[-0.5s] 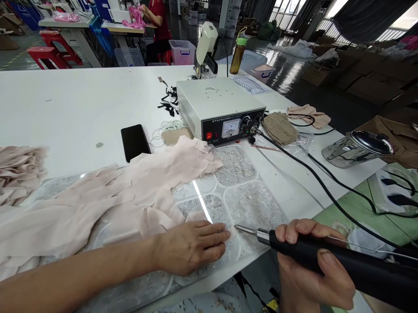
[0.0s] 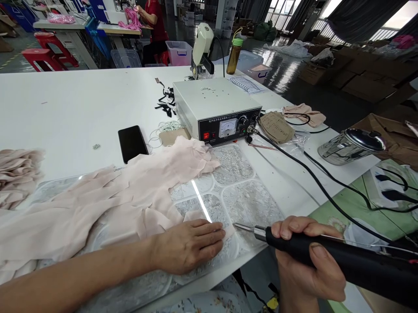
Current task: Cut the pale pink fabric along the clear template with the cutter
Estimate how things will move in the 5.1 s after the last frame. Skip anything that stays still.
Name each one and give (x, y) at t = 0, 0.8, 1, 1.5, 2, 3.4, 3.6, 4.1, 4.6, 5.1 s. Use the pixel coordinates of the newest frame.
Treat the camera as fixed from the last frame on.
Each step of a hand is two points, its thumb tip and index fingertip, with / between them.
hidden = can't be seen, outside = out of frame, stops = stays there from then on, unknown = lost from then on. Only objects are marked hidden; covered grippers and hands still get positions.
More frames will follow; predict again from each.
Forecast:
black handheld cutter with metal tip: (340, 262) (337, 263) (332, 258) (332, 259) (332, 262) (334, 258) (335, 259) (334, 258) (334, 259) (343, 261)
pale pink fabric piece: (157, 221) (153, 223) (152, 222) (151, 222) (151, 220) (149, 217) stops
left hand: (214, 256)/(222, 247) (213, 254)/(219, 247) (211, 254)/(216, 246) (209, 253)/(215, 248) (209, 254)/(216, 246) (202, 244)/(210, 238) (202, 248)/(212, 242) (200, 243)/(210, 236) (209, 245)/(201, 238) (208, 240)/(214, 236)
right hand: (313, 244)/(310, 236) (321, 252)/(318, 241) (320, 253)/(318, 241) (318, 251)/(315, 238) (318, 253)/(313, 238) (319, 244)/(310, 231) (318, 246)/(311, 231) (319, 245)/(312, 233) (320, 246)/(312, 232) (326, 247)/(316, 231)

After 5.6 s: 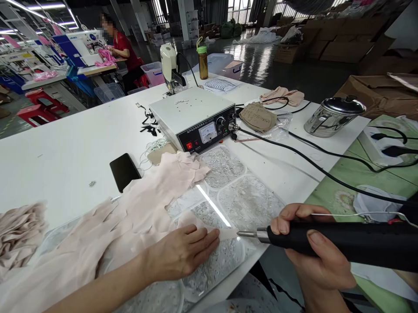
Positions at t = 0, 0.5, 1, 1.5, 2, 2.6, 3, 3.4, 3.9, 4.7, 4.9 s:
black handheld cutter with metal tip: (334, 241) (331, 240) (330, 240) (328, 244) (304, 243) (299, 241) (301, 249) (302, 250) (340, 273) (343, 251) (343, 229)
pale pink fabric piece: (149, 238) (148, 239) (148, 239) (147, 239) (148, 240) (149, 239) (149, 240) (149, 240) (144, 238) (148, 250) (159, 253)
left hand: (207, 251)/(219, 241) (207, 250)/(218, 241) (207, 250)/(219, 242) (207, 249)/(217, 244) (207, 249)/(217, 243) (208, 249)/(217, 243) (207, 250)/(217, 245) (207, 250)/(217, 245) (203, 253)/(216, 246) (204, 257)/(212, 258) (218, 260)/(224, 261)
right hand: (311, 230)/(303, 217) (314, 231)/(303, 218) (312, 231)/(302, 217) (313, 234)/(305, 219) (288, 235)/(282, 221) (283, 235)/(278, 227) (288, 244)/(280, 233) (284, 243)/(278, 235) (313, 255)/(306, 241) (305, 231)/(304, 220) (299, 215)/(301, 206)

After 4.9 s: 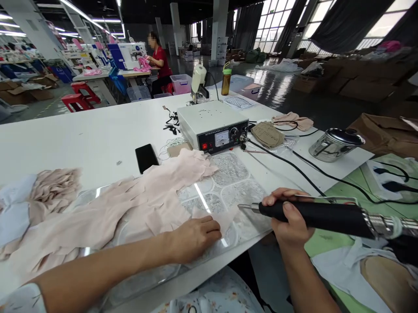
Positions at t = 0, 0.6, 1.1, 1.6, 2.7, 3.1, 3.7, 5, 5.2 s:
black handheld cutter with metal tip: (315, 215) (316, 207) (315, 205) (316, 205) (316, 203) (316, 202) (315, 201) (310, 196) (314, 198)
pale pink fabric piece: (168, 221) (199, 239) (195, 233) (196, 231) (196, 228) (199, 226) (197, 227) stops
left hand: (215, 237)/(219, 241) (224, 227)/(233, 227) (219, 228)/(224, 228) (229, 227)/(225, 225) (224, 230)/(220, 226) (226, 230)/(229, 226) (224, 231)/(222, 224) (220, 228)/(221, 226) (219, 229)/(220, 226)
right hand: (285, 203)/(288, 197) (288, 195)/(289, 191) (289, 193)/(289, 190) (289, 193)/(289, 190) (288, 191)/(288, 188) (287, 191)/(288, 187) (287, 190)/(288, 186) (284, 186)/(285, 182) (284, 187)/(284, 183)

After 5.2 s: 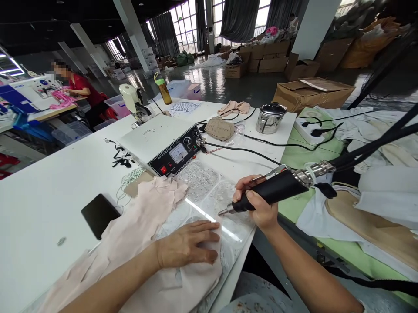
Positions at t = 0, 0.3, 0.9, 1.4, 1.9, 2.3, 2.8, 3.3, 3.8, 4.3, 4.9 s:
black handheld cutter with metal tip: (273, 190) (277, 191) (276, 207) (274, 204) (272, 210) (273, 210) (292, 248) (299, 257) (301, 259) (301, 260) (304, 265)
right hand: (247, 189)/(246, 184) (254, 192)/(252, 186) (255, 209)/(251, 204) (248, 209)/(248, 206) (249, 217)/(246, 211) (250, 217)/(247, 212) (268, 253)/(261, 240) (270, 261)/(261, 249) (269, 265)/(261, 252) (270, 266)/(260, 254) (271, 269)/(261, 254)

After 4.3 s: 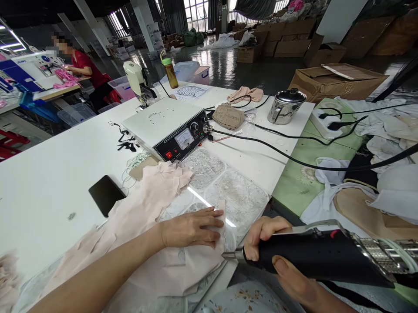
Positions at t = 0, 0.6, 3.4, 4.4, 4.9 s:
black handheld cutter with metal tip: (312, 253) (314, 258) (301, 284) (303, 283) (297, 280)
right hand: (277, 255)/(267, 243) (277, 258)/(268, 244) (279, 293)/(269, 276) (290, 266)/(272, 278) (280, 288)/(274, 273)

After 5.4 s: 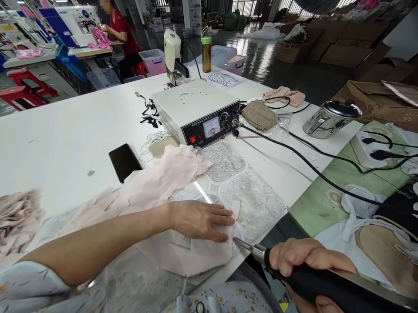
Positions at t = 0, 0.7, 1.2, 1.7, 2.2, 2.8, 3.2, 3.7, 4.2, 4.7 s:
black handheld cutter with metal tip: (336, 287) (331, 273) (327, 268) (333, 269) (329, 265) (329, 263) (330, 263) (329, 262) (335, 267) (329, 262)
right hand: (322, 282)/(313, 266) (321, 272)/(313, 256) (314, 266)/(305, 249) (324, 269)/(313, 248) (318, 266)/(307, 244) (315, 260)/(308, 243) (317, 261)/(309, 245) (318, 263)/(308, 244) (324, 264)/(313, 246) (314, 261)/(305, 243)

